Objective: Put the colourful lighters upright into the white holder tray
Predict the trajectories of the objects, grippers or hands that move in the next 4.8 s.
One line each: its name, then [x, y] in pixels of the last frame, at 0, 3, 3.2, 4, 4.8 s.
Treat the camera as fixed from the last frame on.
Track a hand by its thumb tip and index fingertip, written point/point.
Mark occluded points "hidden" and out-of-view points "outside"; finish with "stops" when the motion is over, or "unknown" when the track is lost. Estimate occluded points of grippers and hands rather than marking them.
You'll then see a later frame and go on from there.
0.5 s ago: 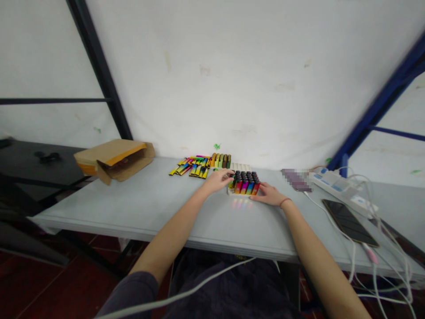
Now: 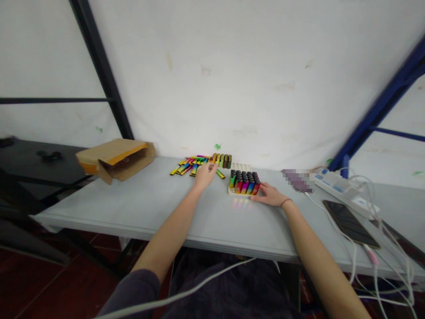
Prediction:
green and yellow lighter: [220, 175] [218, 176] hidden hidden [232, 183]

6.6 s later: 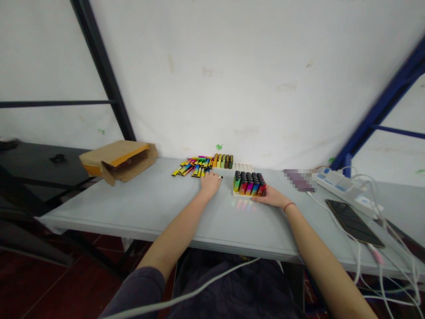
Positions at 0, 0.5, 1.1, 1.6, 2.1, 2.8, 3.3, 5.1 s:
white slotted holder tray: [244, 167] [244, 167] [244, 167] [244, 167] [244, 167] [244, 167] [244, 167] [238, 186]
yellow-orange lighter with black top: [216, 176] [221, 178] [217, 175] [216, 175] [217, 175] [228, 178] [236, 184] [242, 168]
left hand: [221, 178]/[218, 179] [222, 167]/[224, 171] [215, 164]/[217, 175] [213, 165]/[217, 175] [214, 168]/[216, 176] [234, 171]/[233, 173] [238, 183]/[239, 177] [238, 195]/[241, 194]

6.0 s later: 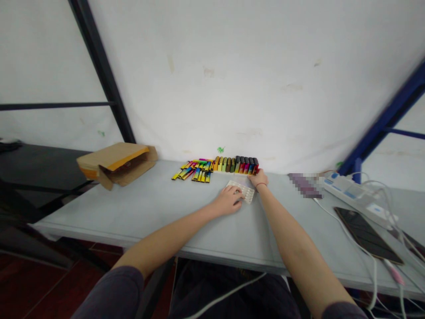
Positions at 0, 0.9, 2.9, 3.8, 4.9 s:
yellow lighter with black top: [176, 175] [172, 175] [219, 178] [218, 182] [243, 183]
left hand: [240, 203]/[244, 200] [186, 169]/[184, 169] [225, 177]/[222, 181] [224, 180]/[217, 187] [248, 174]/[247, 180]
right hand: [248, 176]/[254, 172] [240, 203]/[240, 191] [244, 203]/[242, 192] [248, 202]/[246, 190] [249, 203]/[252, 191]

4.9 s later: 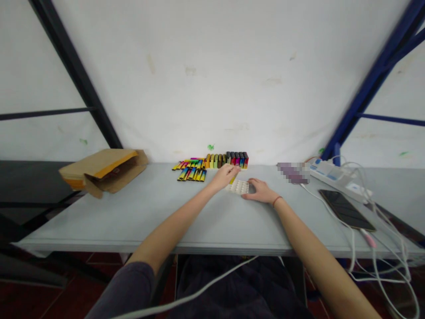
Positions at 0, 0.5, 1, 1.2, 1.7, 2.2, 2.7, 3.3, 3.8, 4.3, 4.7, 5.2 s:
yellow lighter with black top: [234, 176] [245, 175] [247, 177] [247, 177] [247, 177] [247, 177] [247, 177] [247, 177] [247, 177] [247, 177] [247, 177] hidden
rainbow lighter with blue top: [203, 175] [203, 175] [203, 175] [205, 176] [210, 177] [215, 172] [212, 172] [210, 172] [225, 172] [246, 180] stops
left hand: [238, 167]/[238, 173] [244, 170]/[245, 171] [243, 170]/[242, 171] [211, 166]/[211, 169] [211, 180]/[211, 177] [215, 161]/[219, 171] [209, 163]/[212, 174] [206, 166]/[211, 174] [228, 168]/[229, 169] [247, 181]/[250, 176] [244, 179]/[248, 173] [206, 171]/[207, 170]

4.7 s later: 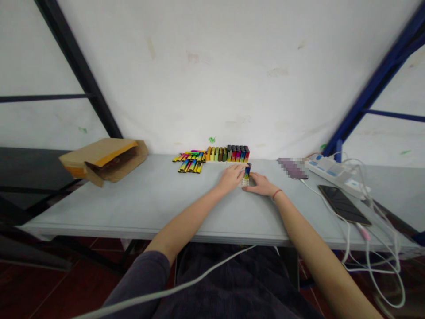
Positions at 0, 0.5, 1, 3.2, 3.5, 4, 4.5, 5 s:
yellow lighter with grey top: [199, 167] [203, 168] [207, 169] hidden [245, 174] stops
left hand: [244, 172]/[248, 166] [206, 163]/[208, 163] [209, 172]/[207, 168] unknown

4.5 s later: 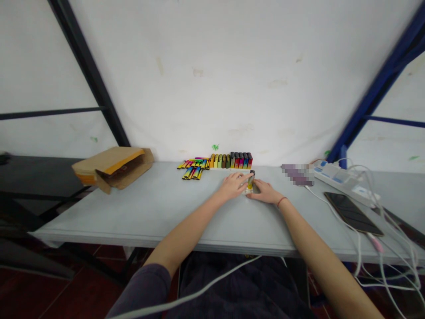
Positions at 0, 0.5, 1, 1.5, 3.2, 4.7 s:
blue gradient lighter with blue top: [192, 174] [190, 171] [188, 169] [221, 167] hidden [249, 184]
left hand: [247, 184]/[251, 174] [201, 169]/[199, 168] [195, 166]/[192, 165] [226, 165]/[222, 163] unknown

